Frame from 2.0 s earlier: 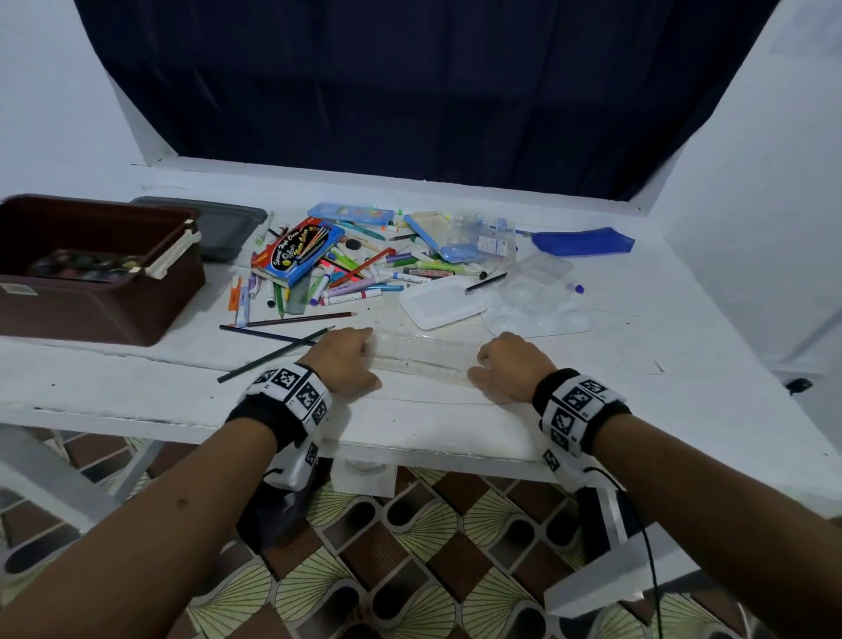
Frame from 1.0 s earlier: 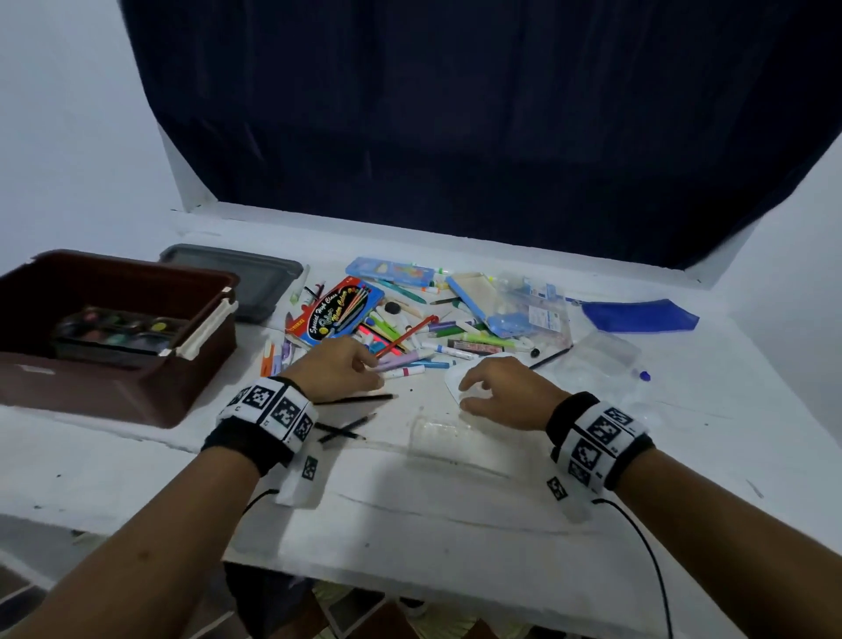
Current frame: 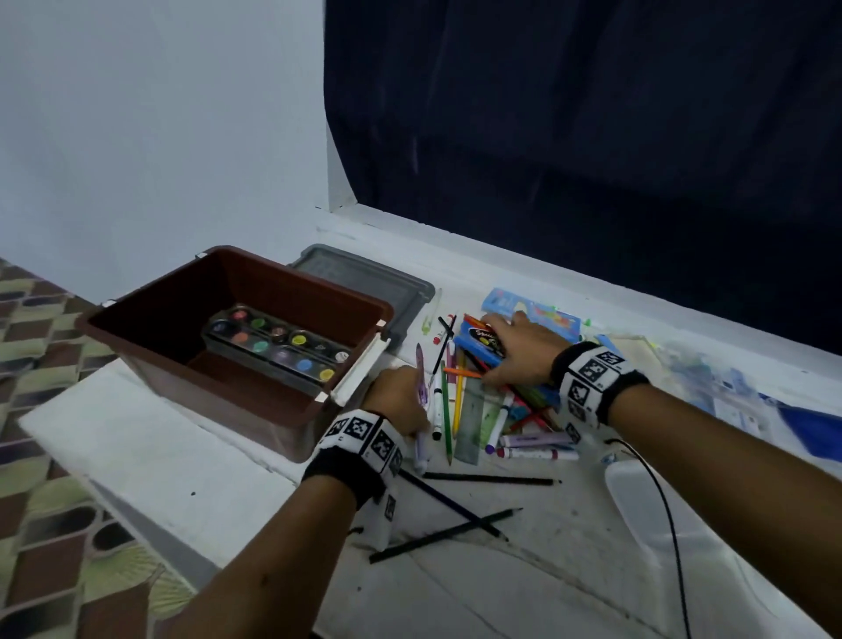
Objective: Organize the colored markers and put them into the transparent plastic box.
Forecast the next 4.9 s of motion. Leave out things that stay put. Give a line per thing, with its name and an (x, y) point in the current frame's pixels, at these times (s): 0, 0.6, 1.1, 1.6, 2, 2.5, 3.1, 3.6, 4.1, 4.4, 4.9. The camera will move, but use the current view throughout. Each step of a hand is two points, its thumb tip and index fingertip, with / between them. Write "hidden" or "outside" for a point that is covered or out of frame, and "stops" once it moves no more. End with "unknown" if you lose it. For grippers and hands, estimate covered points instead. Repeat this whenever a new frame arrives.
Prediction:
blue and red watercolor pencil box: (484, 344) (569, 351) (585, 368) (601, 385) stops
white marker with ochre tip: hidden hidden hidden hidden hidden (539, 344) (576, 497) (601, 568) (607, 583) (603, 583) (601, 580)
white marker with blue tip: hidden hidden hidden hidden (519, 348) (598, 408) (626, 557) (662, 615) (713, 637) outside outside
left hand: (426, 426)/(422, 399) (444, 397)/(453, 384) (469, 349)/(472, 344) (474, 344)/(464, 332) (486, 344)/(470, 330) (535, 365)/(536, 355) (569, 504)/(568, 504) (609, 568)/(593, 537) (622, 565)/(606, 545) (610, 560)/(596, 545) (611, 564)/(620, 542)
right hand: (483, 381)/(483, 320) (573, 379)/(581, 349) (543, 352)/(546, 352) (517, 367)/(520, 366) (537, 348)/(538, 355) (607, 395)/(606, 391) (620, 523)/(616, 540) (637, 570)/(644, 591) (679, 584)/outside (676, 606)/outside (683, 617)/outside

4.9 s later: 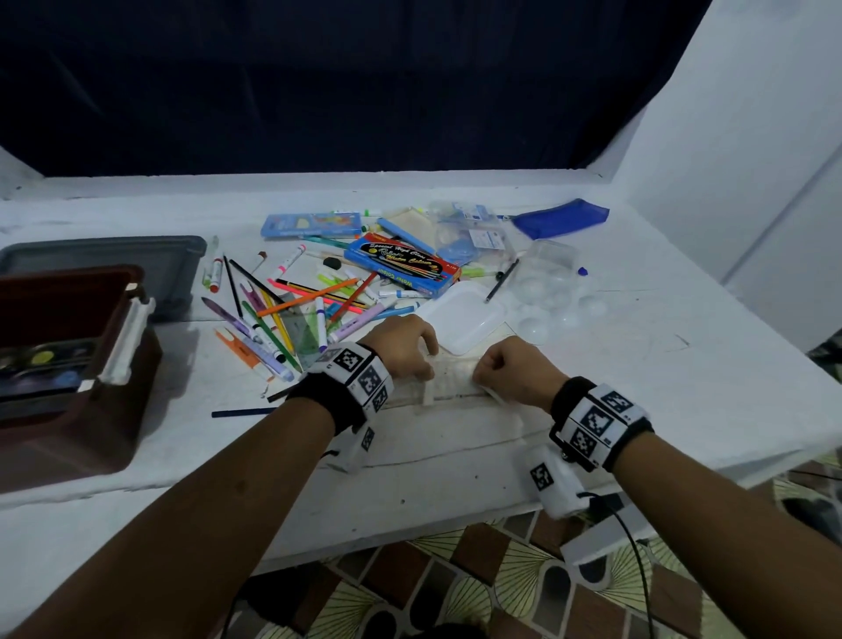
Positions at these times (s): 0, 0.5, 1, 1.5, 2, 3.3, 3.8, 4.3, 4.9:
white marker with blue tip: (492, 393) (492, 394) (490, 393) (450, 395) (431, 398) stops
left hand: (433, 372)/(435, 355) (425, 374)/(425, 367) (429, 375)/(424, 371) (423, 381)/(423, 357) (423, 383)/(417, 362) (420, 388)/(421, 364) (364, 321)/(368, 327) (306, 307)/(319, 295) (287, 299)/(300, 300)
right hand: (484, 375)/(492, 386) (483, 375)/(491, 386) (477, 378)/(480, 386) (438, 367)/(443, 372) (427, 392)/(428, 387) (433, 388)/(435, 379) (412, 329)/(418, 338) (374, 280)/(378, 290) (329, 270)/(336, 263)

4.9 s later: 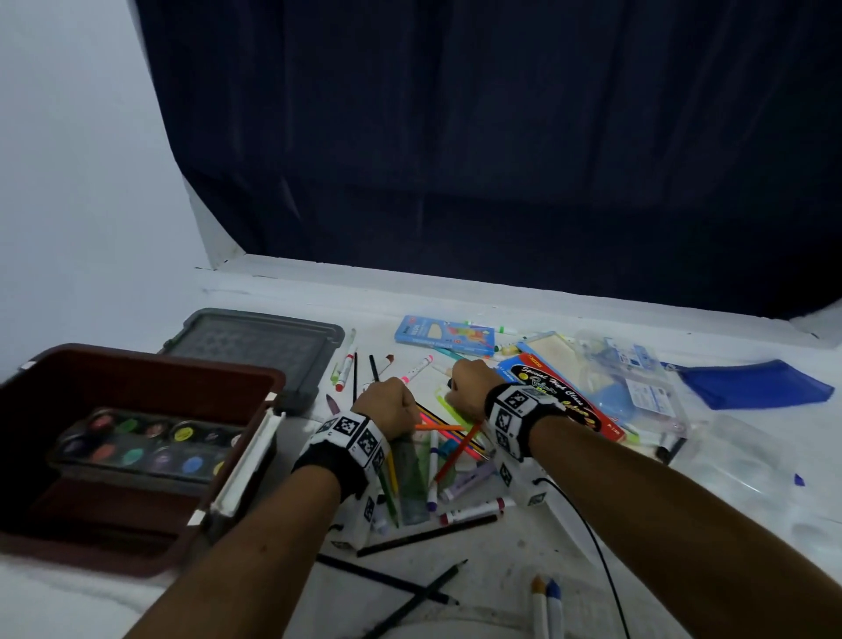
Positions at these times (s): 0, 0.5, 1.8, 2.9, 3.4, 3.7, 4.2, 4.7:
white marker with brown tip: (384, 366) hidden (503, 414) (576, 610) outside outside (579, 634) (579, 634)
all-white marker: hidden hidden (569, 482) outside outside outside outside (590, 634)
left hand: (402, 418)/(414, 421) (391, 368)/(387, 369) (517, 433)/(513, 424) (590, 634)/(566, 610) (582, 634)/(575, 609) outside/(578, 608) outside/(558, 578) outside/(555, 576)
right hand: (451, 394)/(461, 392) (448, 400)/(447, 404) (572, 487)/(566, 488) outside outside outside outside/(666, 635) outside/(598, 621)

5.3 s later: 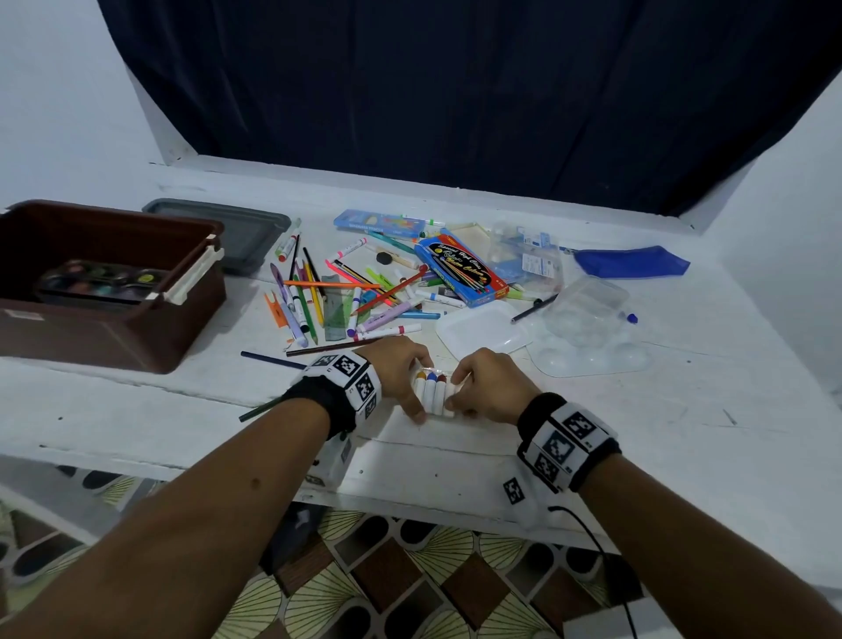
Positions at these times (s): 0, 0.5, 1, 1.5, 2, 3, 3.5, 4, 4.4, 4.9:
blue and red watercolor pencil box: (460, 267) (460, 267) (460, 267) (449, 265) (442, 242) (416, 307) stops
white marker with green tip: hidden hidden hidden hidden hidden hidden hidden (462, 255) (462, 237) (467, 348)
white marker with red tip: hidden hidden hidden hidden hidden (428, 267) (491, 235) (517, 243) (496, 265) (500, 354)
left hand: (428, 417)/(430, 367) (425, 416)/(427, 367) (428, 405)/(427, 358) (387, 304)/(392, 305) (372, 294)/(360, 293) (380, 269)/(379, 268) (428, 244)/(431, 251) (450, 255)/(450, 253) (452, 237)/(457, 239) (463, 337)/(474, 345)
right hand: (445, 407)/(454, 383) (443, 409)/(449, 383) (443, 391)/(448, 379) (454, 297)/(464, 279) (466, 271)/(461, 243) (436, 263)/(426, 263) (498, 238)/(501, 249) (522, 245)/(522, 252) (500, 268)/(498, 276) (497, 358)/(498, 366)

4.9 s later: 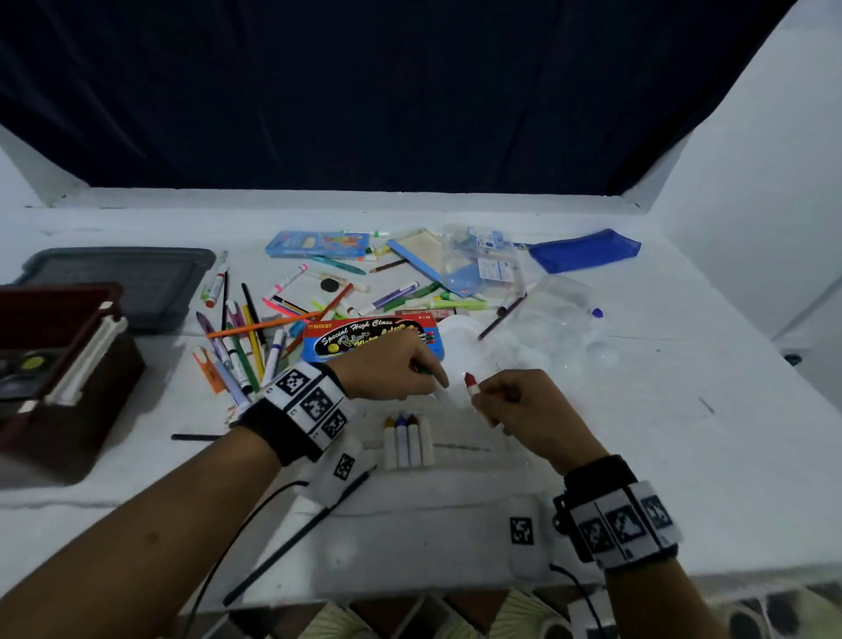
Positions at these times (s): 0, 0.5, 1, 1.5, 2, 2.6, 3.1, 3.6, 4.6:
white marker with green tip: (439, 391) (443, 451) (441, 448) (440, 453) (438, 443) stops
white marker with red tip: (476, 391) (479, 422) (485, 422) (483, 418) (455, 438) stops
left hand: (433, 379)/(446, 385) (430, 428)/(450, 433) (445, 433)/(448, 423) (462, 456)/(451, 421) (433, 464)/(430, 422) stops
right hand: (473, 396)/(476, 404) (482, 426)/(486, 435) (491, 429)/(503, 452) (491, 430)/(501, 448) (465, 440)/(473, 446) (470, 431)/(465, 433) (459, 446)/(458, 431) (469, 448)/(467, 448) (464, 457)/(457, 447)

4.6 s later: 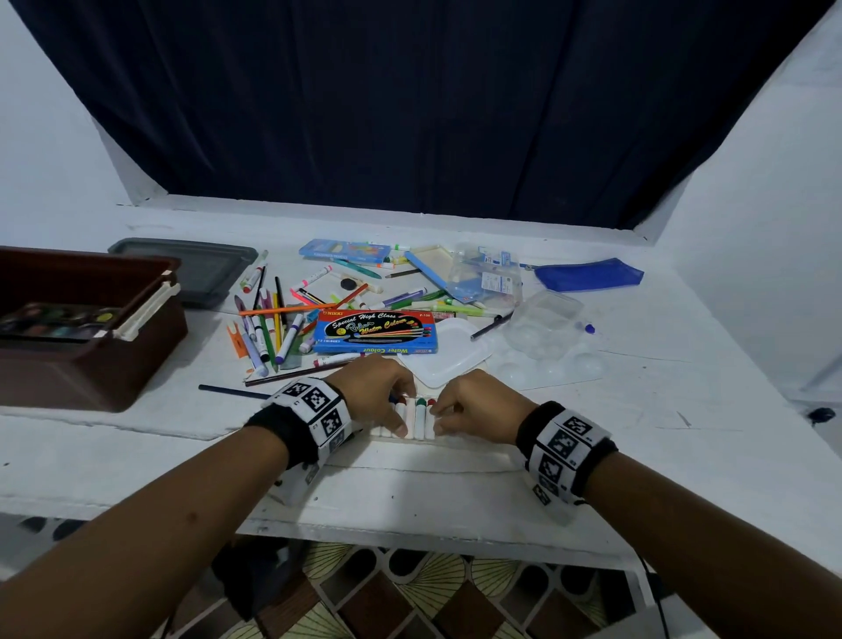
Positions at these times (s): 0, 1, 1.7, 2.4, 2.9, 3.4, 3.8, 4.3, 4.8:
white marker with orange tip: hidden hidden hidden hidden hidden (554, 259) (589, 273) (563, 322) (516, 403)
white marker with black tip: hidden hidden (508, 302) (508, 302) (508, 302) (525, 296) (539, 290) (518, 312) (466, 390)
clear plastic packet with label: (497, 282) (497, 282) (502, 281) (430, 282) (417, 276) stops
small clear plastic tub: (547, 319) (547, 319) (557, 301) hidden hidden hidden hidden (577, 323) (577, 323)
left hand: (409, 432)/(412, 396) (453, 359)/(451, 345) (493, 305)/(501, 279) (410, 280)/(426, 275) (486, 282)/(486, 290) (512, 319)/(506, 315) (526, 299)/(521, 299) (504, 323)/(502, 310) (456, 389)/(447, 387)
right hand: (437, 427)/(433, 420) (514, 345)/(508, 331) (556, 315)/(556, 308) (521, 295)/(528, 277) (519, 293)/(526, 284) (558, 259)/(563, 270) (589, 268)/(604, 288) (564, 318)/(563, 329) (515, 398)/(514, 409)

